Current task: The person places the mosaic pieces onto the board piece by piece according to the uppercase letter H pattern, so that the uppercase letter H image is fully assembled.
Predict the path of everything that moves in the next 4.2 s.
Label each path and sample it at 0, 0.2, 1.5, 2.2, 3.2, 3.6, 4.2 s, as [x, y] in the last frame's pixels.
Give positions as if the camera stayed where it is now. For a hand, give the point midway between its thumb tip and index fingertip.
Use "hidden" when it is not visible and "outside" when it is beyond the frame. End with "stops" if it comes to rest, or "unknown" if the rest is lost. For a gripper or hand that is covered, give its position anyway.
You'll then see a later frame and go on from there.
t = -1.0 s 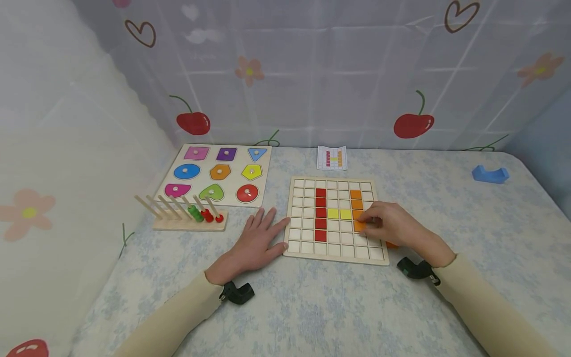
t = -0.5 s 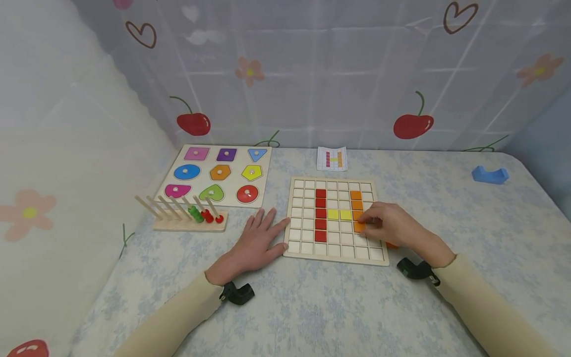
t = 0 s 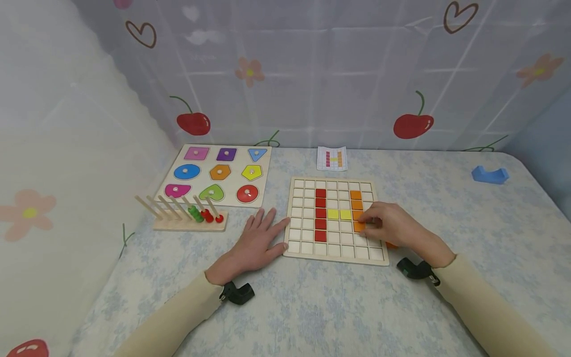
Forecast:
right hand: [361, 230] [361, 230] [387, 237] [392, 243] stops

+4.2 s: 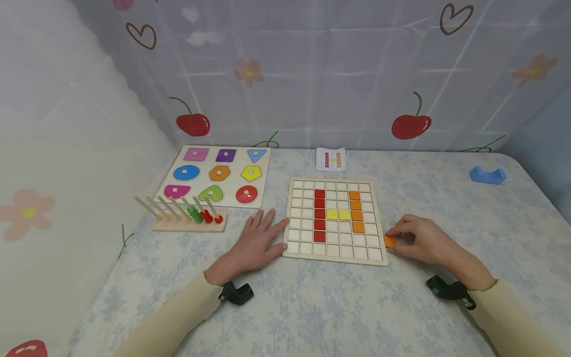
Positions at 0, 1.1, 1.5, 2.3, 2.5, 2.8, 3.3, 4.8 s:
orange square mosaic tile: [390, 241] [394, 235] [386, 231] [364, 235] [362, 236] stops
right hand: [391, 245] [395, 237] [385, 234] [364, 238] [362, 239] stops

